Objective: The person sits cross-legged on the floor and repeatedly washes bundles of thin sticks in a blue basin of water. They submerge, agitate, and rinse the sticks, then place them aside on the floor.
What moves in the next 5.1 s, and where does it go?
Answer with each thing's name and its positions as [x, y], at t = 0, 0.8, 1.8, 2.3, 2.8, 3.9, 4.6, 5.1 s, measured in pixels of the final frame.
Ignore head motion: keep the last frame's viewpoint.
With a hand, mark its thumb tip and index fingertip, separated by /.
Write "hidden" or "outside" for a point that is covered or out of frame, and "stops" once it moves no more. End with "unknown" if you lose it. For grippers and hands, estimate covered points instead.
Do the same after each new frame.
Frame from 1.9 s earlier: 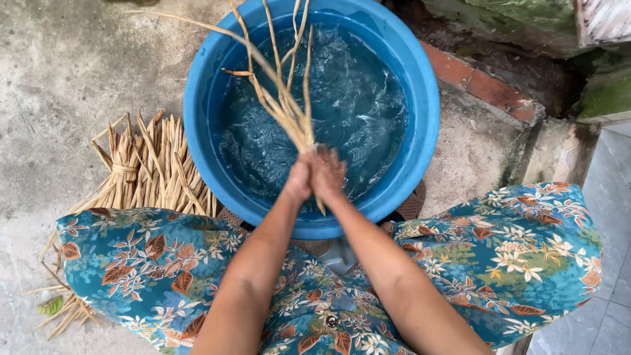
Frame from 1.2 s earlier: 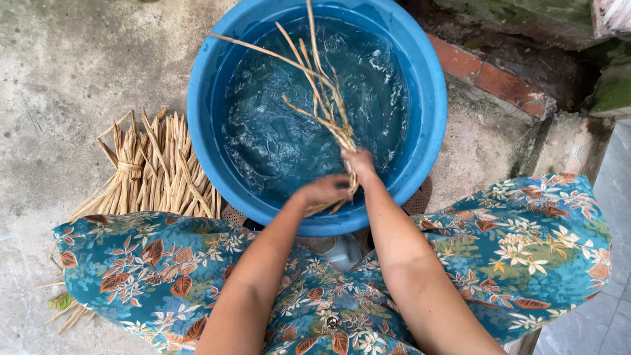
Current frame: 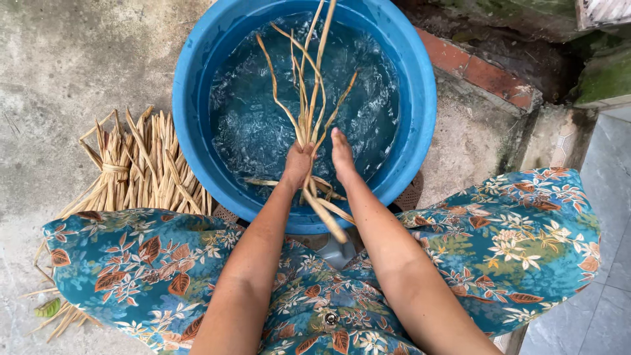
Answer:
small bundle of thin tan sticks: [307, 138] [272, 112] [339, 135] [331, 164] [280, 84] [289, 92] [291, 112] [290, 112]
left hand: [314, 140]/[313, 140] [267, 113]/[285, 110] [343, 143]/[343, 151] [350, 167]/[343, 171] [267, 84]/[235, 70] [291, 147]/[293, 143] [312, 173]/[311, 173] [307, 171]/[301, 173]
right hand: [328, 122]/[331, 119] [273, 120]/[277, 109] [465, 78]/[433, 67] [368, 89]/[358, 90] [348, 116]/[351, 113] [309, 139]/[307, 144] [319, 170]/[316, 173] [313, 173]/[315, 176]

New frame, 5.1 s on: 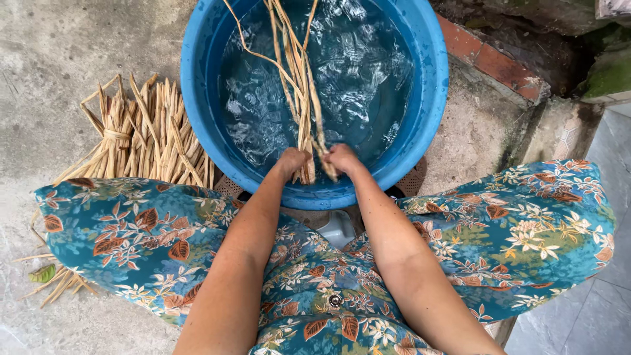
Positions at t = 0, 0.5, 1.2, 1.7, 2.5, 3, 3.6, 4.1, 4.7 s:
small bundle of thin tan sticks: [300, 89] [307, 79] [317, 103] [329, 94] [304, 61] [320, 132] [307, 97] [316, 115] [282, 122]
left hand: [314, 152]/[307, 154] [317, 143]/[318, 141] [281, 133]/[275, 145] [311, 150]/[295, 151] [265, 112]/[265, 139] [275, 174]/[267, 189] [311, 144]/[301, 159] [268, 149]/[264, 136] [241, 157]/[231, 128]
right hand: [320, 155]/[322, 158] [333, 122]/[330, 120] [409, 75]/[382, 75] [316, 83]/[314, 85] [328, 61]/[303, 62] [414, 58]/[412, 65] [294, 94]/[293, 83] [438, 78]/[432, 81] [283, 149]/[278, 110]

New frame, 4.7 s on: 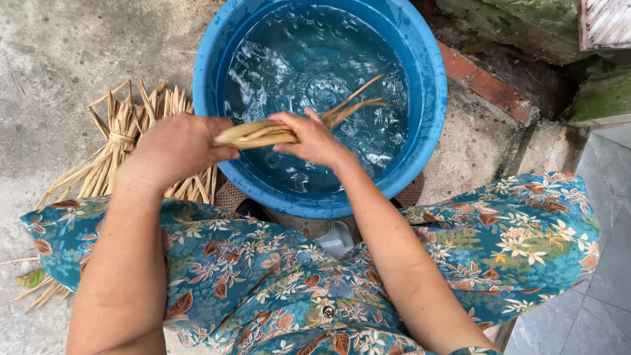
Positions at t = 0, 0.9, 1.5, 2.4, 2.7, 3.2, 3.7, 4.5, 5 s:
small bundle of thin tan sticks: [276, 132] [322, 127] [269, 100] [289, 119] [319, 147] [287, 123] [306, 146] [320, 162] [310, 142]
left hand: [238, 158]/[231, 133] [294, 135]/[284, 129] [284, 97]/[288, 91] [307, 120]/[306, 134] [323, 156]/[319, 165] [289, 136]/[281, 124] [316, 150]/[311, 126] [324, 167]/[326, 164] [319, 150]/[312, 169]
right hand: [275, 157]/[273, 122] [311, 130]/[312, 136] [313, 91]/[304, 91] [308, 94]/[292, 91] [381, 87]/[364, 85] [286, 109]/[299, 90] [408, 92]/[382, 81] [394, 85]/[384, 80] [319, 101]/[316, 98]

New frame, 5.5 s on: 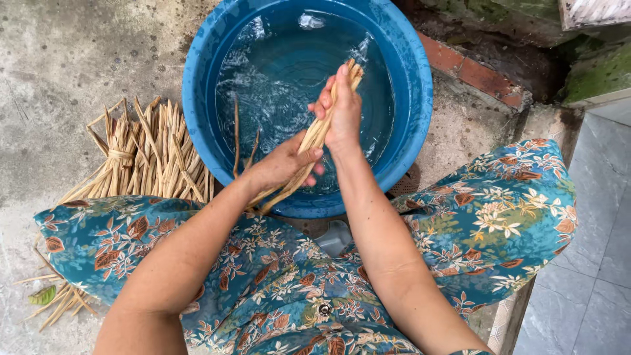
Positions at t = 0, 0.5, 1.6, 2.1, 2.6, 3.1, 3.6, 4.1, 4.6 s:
small bundle of thin tan sticks: [311, 143] [292, 118] [316, 129] [291, 102] [289, 106] [317, 145] [312, 125] [339, 101] [235, 52]
left hand: [322, 147]/[323, 144] [295, 104]/[304, 126] [329, 129]/[326, 136] [308, 111]/[311, 100] [298, 108]/[301, 128] [326, 146]/[325, 155] [318, 141]/[310, 138] [294, 121]/[297, 139] [236, 38]/[250, 32]
right hand: [352, 72]/[336, 87] [303, 87]/[308, 66] [361, 54]/[342, 61] [330, 60]/[336, 54] [312, 70]/[308, 41] [406, 49]/[376, 48] [339, 78]/[333, 81] [407, 67]/[389, 68] [301, 83]/[312, 40]

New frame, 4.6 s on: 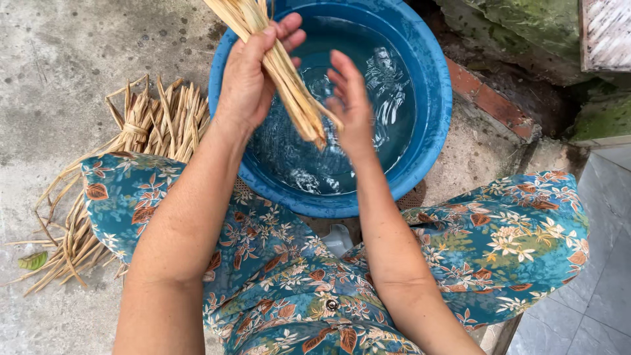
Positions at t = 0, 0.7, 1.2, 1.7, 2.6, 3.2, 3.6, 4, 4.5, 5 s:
small bundle of thin tan sticks: [266, 49] [326, 70] [340, 98] [309, 101] [355, 121] [312, 98] [326, 118] [328, 116] [315, 115] [324, 88]
left hand: [269, 36]/[282, 33] [322, 102]/[333, 105] [327, 131]/[329, 131] [296, 124]/[294, 147] [333, 188]/[320, 199] [281, 142]/[267, 135] [291, 171]/[283, 169] [322, 197]/[313, 184] [314, 149]/[310, 150] [300, 19]/[303, 27]
right hand: [324, 87]/[340, 48] [317, 90]/[316, 83] [376, 86]/[354, 93] [296, 110]/[294, 106] [349, 106]/[347, 105] [349, 139]/[364, 136] [330, 153]/[336, 152] [303, 160]/[301, 167] [287, 164]/[289, 166] [335, 115]/[336, 122]

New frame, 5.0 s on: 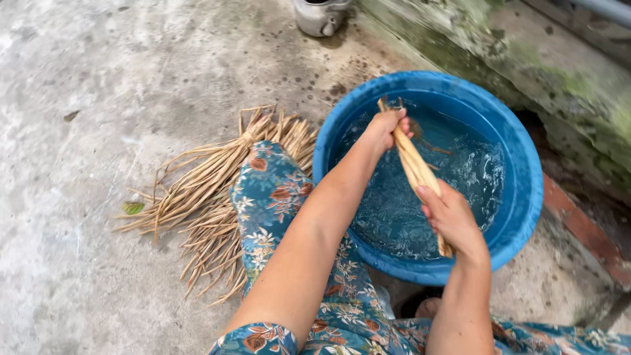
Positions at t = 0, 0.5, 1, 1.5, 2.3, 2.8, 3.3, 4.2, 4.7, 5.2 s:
small bundle of thin tan sticks: [412, 163] [407, 119] [412, 175] [384, 169] [359, 116] [408, 109] [431, 114] [520, 88] [583, 330] [589, 309]
left hand: [409, 103]/[409, 110] [363, 49]/[339, 45] [373, 174]/[373, 159] [396, 189]/[388, 181] [340, 21]/[344, 32] [358, 26]/[362, 32] [360, 32]/[367, 37] unknown
right hand: [418, 188]/[417, 195] [442, 183]/[433, 184] [382, 232]/[381, 238] [358, 201]/[356, 204] [401, 214]/[413, 213] [546, 232]/[561, 229] [577, 226]/[591, 229] outside outside [471, 330]/[469, 328]

